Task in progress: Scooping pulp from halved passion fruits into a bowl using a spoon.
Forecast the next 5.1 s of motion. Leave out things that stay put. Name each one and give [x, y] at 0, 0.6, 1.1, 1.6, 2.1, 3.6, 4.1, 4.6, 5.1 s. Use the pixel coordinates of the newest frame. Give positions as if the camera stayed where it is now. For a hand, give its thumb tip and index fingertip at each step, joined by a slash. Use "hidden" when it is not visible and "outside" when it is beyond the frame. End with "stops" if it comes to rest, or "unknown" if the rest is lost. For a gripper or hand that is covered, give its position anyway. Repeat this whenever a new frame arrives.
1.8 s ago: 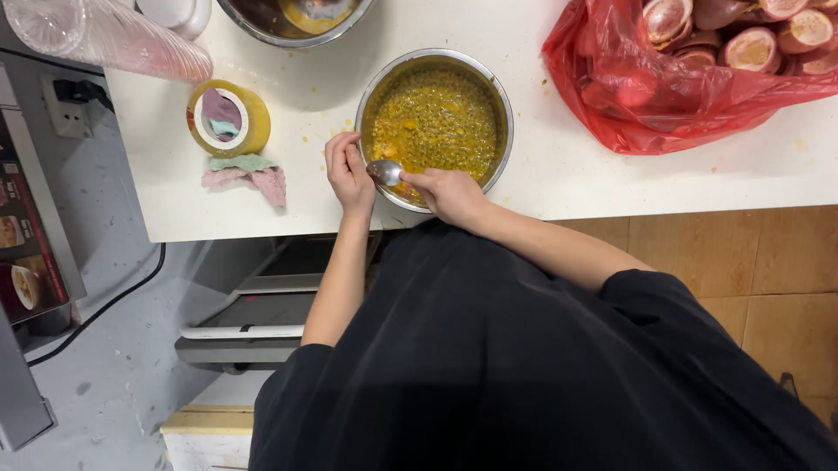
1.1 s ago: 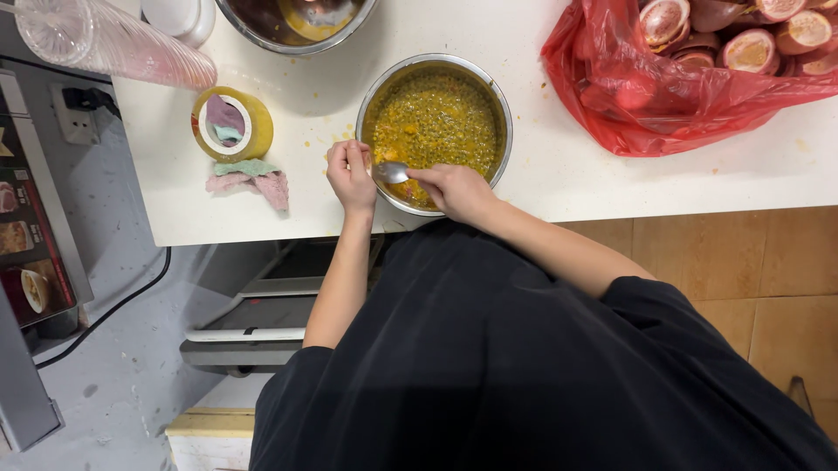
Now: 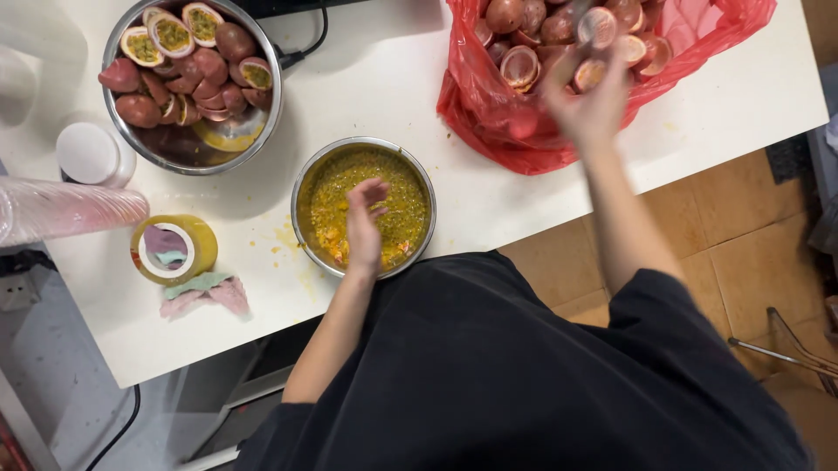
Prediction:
metal spoon: [584, 33] [461, 109] [435, 181] [395, 192] [351, 199] [349, 217] [346, 207] stops
passion fruit half: [257, 73] [257, 73] [253, 81] [241, 130] [336, 208] [349, 205] stops
left hand: [353, 195]/[383, 181] [213, 141]/[187, 133] [233, 89]/[233, 64] [242, 121]/[235, 117] [306, 197]/[324, 186] [325, 197]/[344, 194] [327, 194]/[341, 185] [317, 190]/[334, 186] [325, 192]/[340, 190]
right hand: [560, 63]/[594, 31] [450, 142]/[475, 108] [418, 211]/[444, 179] [384, 221]/[404, 184] [376, 219]/[371, 207] [374, 224]/[362, 217] [369, 212]/[358, 205] [366, 205]/[355, 198] [368, 212]/[357, 206]

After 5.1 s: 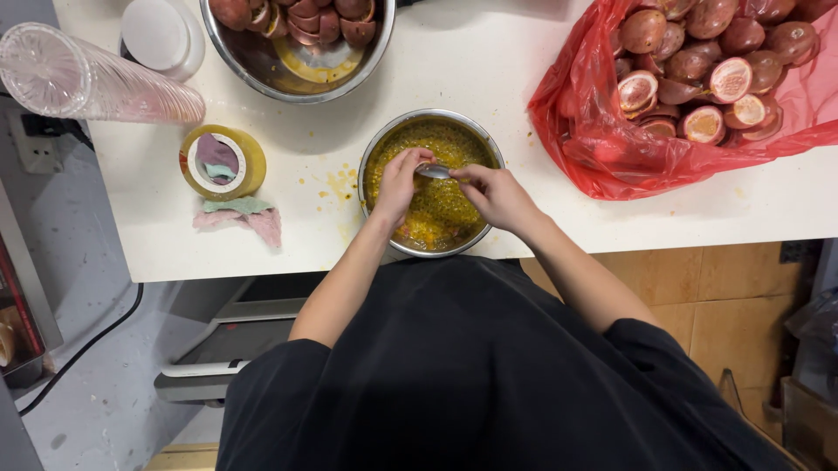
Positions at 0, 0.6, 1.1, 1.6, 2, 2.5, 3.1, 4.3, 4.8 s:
metal spoon: [440, 171] [442, 177] [436, 190] [439, 191] [436, 185] [440, 182] [432, 189] [450, 203] [413, 217]
passion fruit half: [423, 165] [426, 169] [419, 175] [421, 175] [415, 172] [415, 174] [409, 173] [390, 191] [383, 216]
left hand: [415, 153]/[430, 155] [422, 158]/[436, 161] [423, 161]/[431, 168] [428, 164]/[438, 166] [420, 159]/[430, 159] [419, 165]/[429, 163] [415, 157]/[425, 155] [403, 190]/[398, 171] [402, 218]/[390, 198]
right hand: [460, 191]/[449, 181] [463, 191]/[453, 181] [456, 198]/[445, 192] [458, 204]/[448, 198] [455, 199]/[445, 187] [460, 203]/[450, 194] [453, 207]/[442, 197] [475, 217]/[465, 206] [438, 230]/[424, 221]

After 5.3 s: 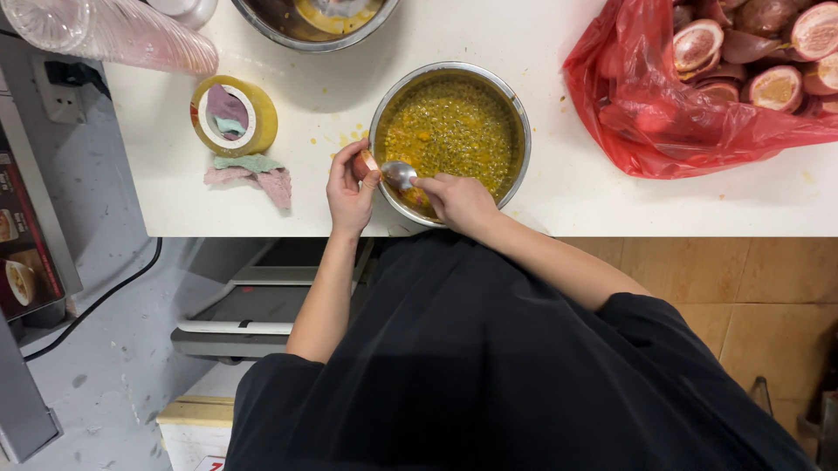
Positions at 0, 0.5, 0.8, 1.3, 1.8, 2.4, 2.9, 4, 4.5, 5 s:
metal spoon: [405, 177] [412, 183] [405, 175] [403, 177] [403, 179] [444, 160] [498, 112] [547, 98] [530, 90] [459, 109]
passion fruit half: [364, 165] [368, 171] [369, 174] [368, 174] [367, 176] [364, 162] [494, 152] [689, 51] stops
passion fruit half: hidden hidden hidden hidden hidden hidden hidden outside outside [401, 105]
left hand: [379, 171]/[361, 143] [392, 184]/[369, 150] [392, 187]/[372, 154] [392, 187]/[372, 154] [390, 188]/[370, 155] [387, 182]/[358, 141] [441, 175]/[433, 138] outside outside [376, 79]/[406, 82]
right hand: [426, 193]/[414, 183] [433, 197]/[421, 187] [430, 192]/[418, 182] [428, 196]/[415, 186] [427, 196]/[413, 186] [463, 178]/[454, 163] [490, 174]/[524, 103] [520, 131]/[569, 96] [508, 123]/[551, 84] [476, 149]/[478, 121]

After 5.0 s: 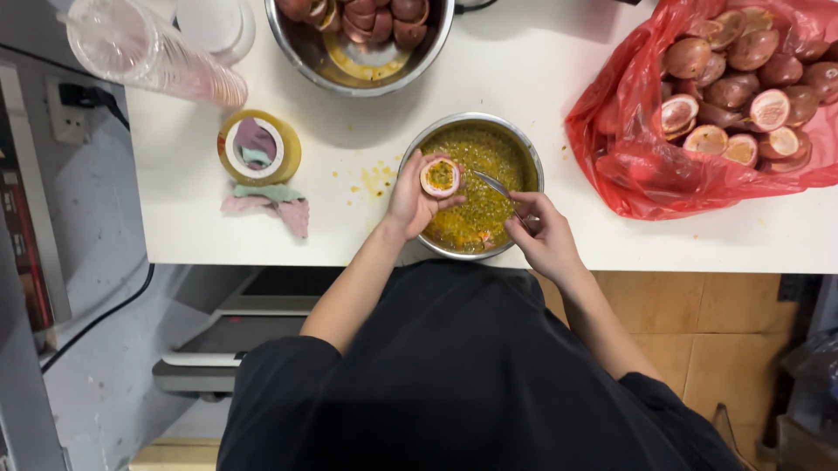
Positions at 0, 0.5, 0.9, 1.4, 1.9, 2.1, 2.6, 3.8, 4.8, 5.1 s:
metal spoon: [496, 186] [484, 207] [466, 210] [463, 207] [458, 221] [464, 210] [451, 211] [440, 215] [409, 208] [402, 210]
passion fruit half: [440, 177] [458, 195] [449, 184] [445, 181] [441, 188] [442, 185] [432, 184] [420, 179] [371, 187] [351, 185]
left hand: [419, 153]/[445, 156] [446, 176]/[463, 180] [455, 170]/[469, 179] [455, 178]/[469, 174] [456, 196]/[471, 191] [452, 189]/[468, 184] [442, 176]/[454, 170] [426, 172]/[440, 165] [381, 178]/[387, 171] [354, 173]/[361, 165]
right hand: [511, 223]/[513, 198] [505, 234]/[499, 218] [488, 227]/[479, 211] [482, 224]/[478, 212] [473, 238]/[467, 231] [478, 231]/[473, 218] [472, 233]/[460, 220] [458, 233]/[450, 225] [428, 229]/[419, 214] [422, 233]/[410, 220]

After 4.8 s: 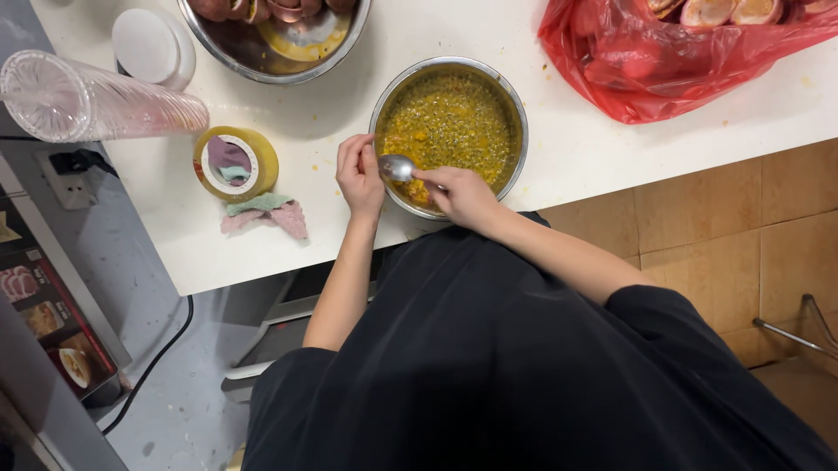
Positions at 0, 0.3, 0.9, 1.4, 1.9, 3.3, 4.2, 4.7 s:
metal spoon: [402, 169] [398, 173] [440, 116] outside [549, 61] [430, 144] [435, 144] [449, 142]
passion fruit half: [368, 160] [347, 162] [446, 157] [551, 62] outside stops
left hand: [367, 146]/[372, 136] [339, 148]/[345, 138] [412, 134]/[429, 115] [322, 81]/[302, 65] outside [391, 116]/[420, 116] [416, 116]/[433, 117] [432, 126]/[444, 126]
right hand: [428, 186]/[414, 172] [425, 192]/[408, 182] [439, 181]/[461, 100] outside [531, 91]/[553, 60] [465, 164]/[449, 144] [460, 160]/[450, 147] [468, 161]/[458, 146]

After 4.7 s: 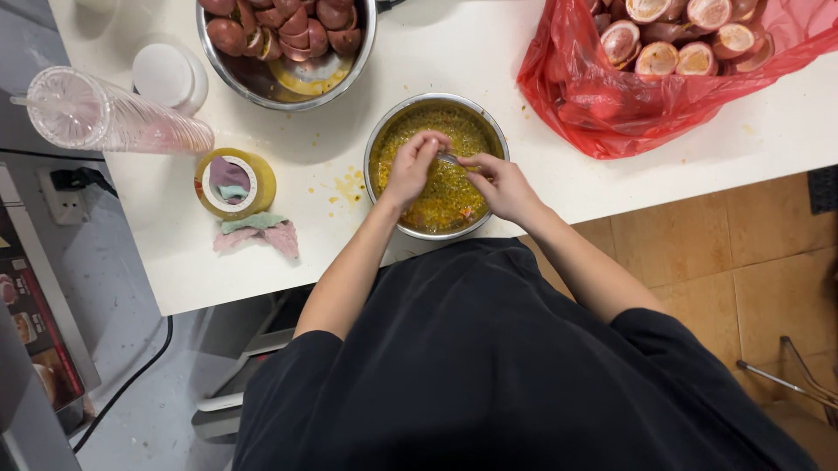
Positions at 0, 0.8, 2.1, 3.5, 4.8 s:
metal spoon: [452, 158] [430, 158] [428, 160] [435, 175] [420, 177]
passion fruit half: [433, 149] [413, 140] [415, 140] [385, 161] [370, 175]
left hand: [437, 143]/[448, 144] [408, 127]/[423, 127] [403, 120]/[418, 121] [387, 151]/[393, 148] [362, 164]/[373, 158]
right hand: [470, 176]/[460, 163] [452, 173]/[439, 157] [451, 177]/[437, 165] [459, 190]/[448, 175] [444, 193]/[432, 179]

